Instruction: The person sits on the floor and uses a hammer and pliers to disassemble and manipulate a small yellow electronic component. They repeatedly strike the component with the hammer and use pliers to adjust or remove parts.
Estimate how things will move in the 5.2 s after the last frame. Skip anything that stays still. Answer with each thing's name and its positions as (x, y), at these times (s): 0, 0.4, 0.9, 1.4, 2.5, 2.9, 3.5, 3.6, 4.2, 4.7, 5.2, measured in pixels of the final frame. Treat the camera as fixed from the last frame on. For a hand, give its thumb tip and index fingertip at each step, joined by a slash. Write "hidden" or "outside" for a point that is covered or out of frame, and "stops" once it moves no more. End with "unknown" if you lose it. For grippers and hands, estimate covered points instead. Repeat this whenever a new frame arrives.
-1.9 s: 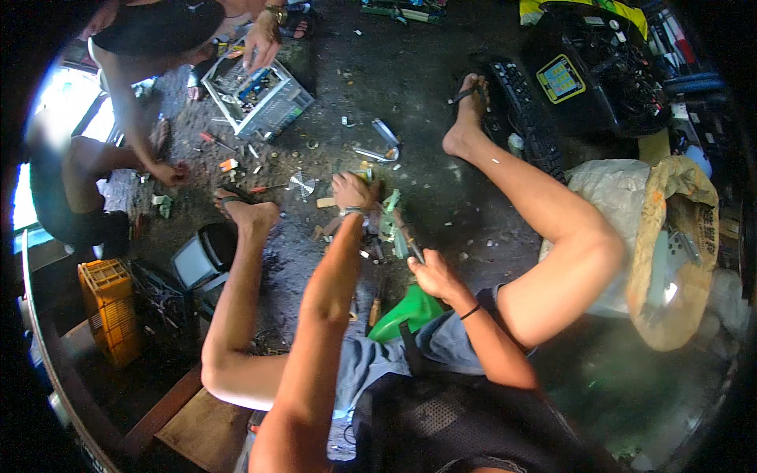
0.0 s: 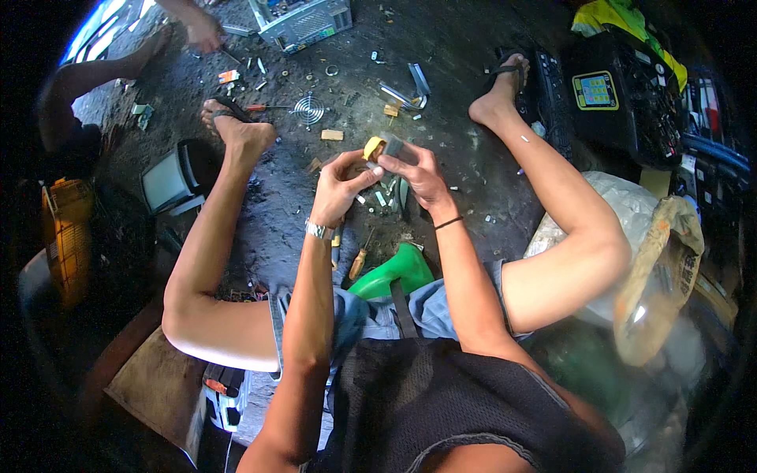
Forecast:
small yellow transformer with metal core: (380, 150) (376, 166) (384, 199) (385, 227) (442, 205) (442, 199) (440, 196) (438, 197) (433, 200) (427, 201) (425, 202)
small screwdriver with amber handle: (360, 259) (360, 259) (360, 259) hidden hidden (352, 251) hidden hidden hidden (421, 236) (423, 236)
left hand: (379, 172)/(371, 152) (376, 199)/(366, 152) (388, 229)/(379, 175) (397, 257)/(382, 196) (360, 243)/(356, 240) (354, 229)/(353, 214) (355, 194)/(358, 180) (357, 198)/(366, 181) (350, 194)/(353, 178) (406, 248)/(420, 231) (410, 247)/(418, 237)
right hand: (379, 160)/(377, 144) (380, 182)/(372, 162) (393, 210)/(382, 196) (404, 222)/(379, 213) (466, 180)/(458, 184) (466, 174)/(458, 180) (472, 177)/(456, 178) (471, 178)/(453, 177) (469, 183)/(447, 183) (475, 187)/(445, 184) (481, 191)/(448, 178)

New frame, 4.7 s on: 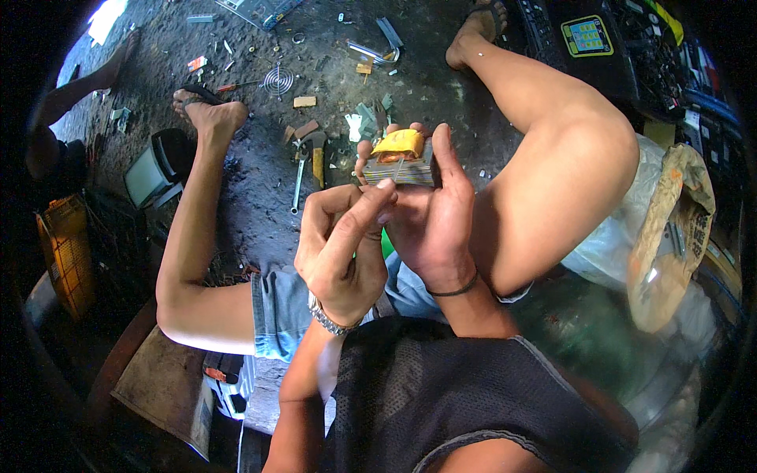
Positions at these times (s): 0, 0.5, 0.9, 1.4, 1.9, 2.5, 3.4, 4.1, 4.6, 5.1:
small yellow transformer with metal core: (400, 155) (401, 156) (410, 151) (427, 159) (430, 163) (418, 174) (369, 189) (601, 143) (608, 125) (597, 113)
pliers with grey and yellow handles: (382, 119) (382, 119) (382, 119) (382, 119) (382, 119) (382, 119) (382, 119) (382, 119) (405, 136) (625, 253)
small screwdriver with amber handle: (389, 192) (391, 191) (382, 192) (378, 201) (377, 202) (380, 212) hidden hidden hidden hidden
left hand: (375, 208)/(385, 185) (378, 206)/(382, 192) (374, 205)/(374, 196) (374, 217)/(368, 209) (372, 211)/(368, 203) (361, 234)/(364, 204) (353, 272)/(353, 243) (342, 177)/(334, 151) (385, 161)/(370, 151) (432, 354)/(488, 311)
right hand: (451, 132)/(414, 130) (458, 135)/(418, 124) (468, 143)/(426, 123) (482, 156)/(436, 125) (484, 164)/(437, 131) (424, 180)/(426, 146) (412, 165)/(382, 155) (640, 137)/(614, 110) (643, 124)/(645, 112) (654, 109)/(623, 89)

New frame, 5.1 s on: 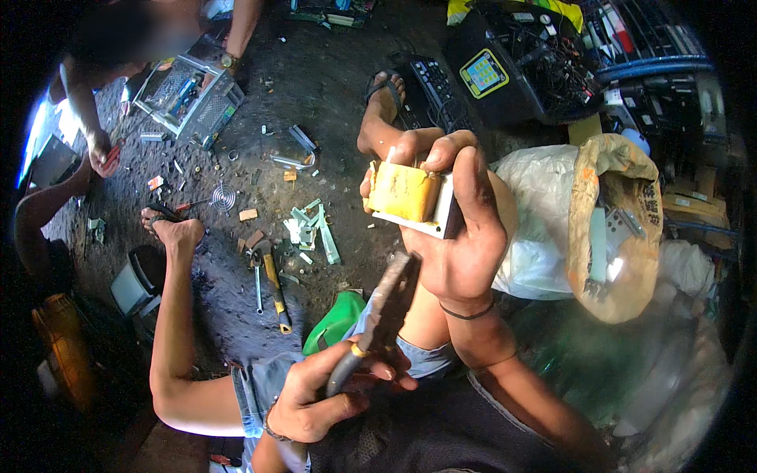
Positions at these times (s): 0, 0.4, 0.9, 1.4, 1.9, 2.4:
small yellow transformer with metal core: (409, 196) (378, 216) (373, 229) (334, 236) (331, 255) (299, 333)
pliers with grey and yellow handles: (378, 325) (366, 340) (361, 345) (332, 362) (347, 365) (283, 416)
left hand: (355, 408)/(386, 370) (350, 411)/(385, 369) (343, 424)/(372, 379) (358, 421)/(362, 385) (360, 399)/(372, 372) (310, 433)/(312, 419)
right hand: (475, 156)/(431, 160) (438, 165)/(393, 179) (417, 185)/(383, 191) (368, 222)/(355, 199) (398, 224)/(349, 224) (321, 334)/(309, 311)

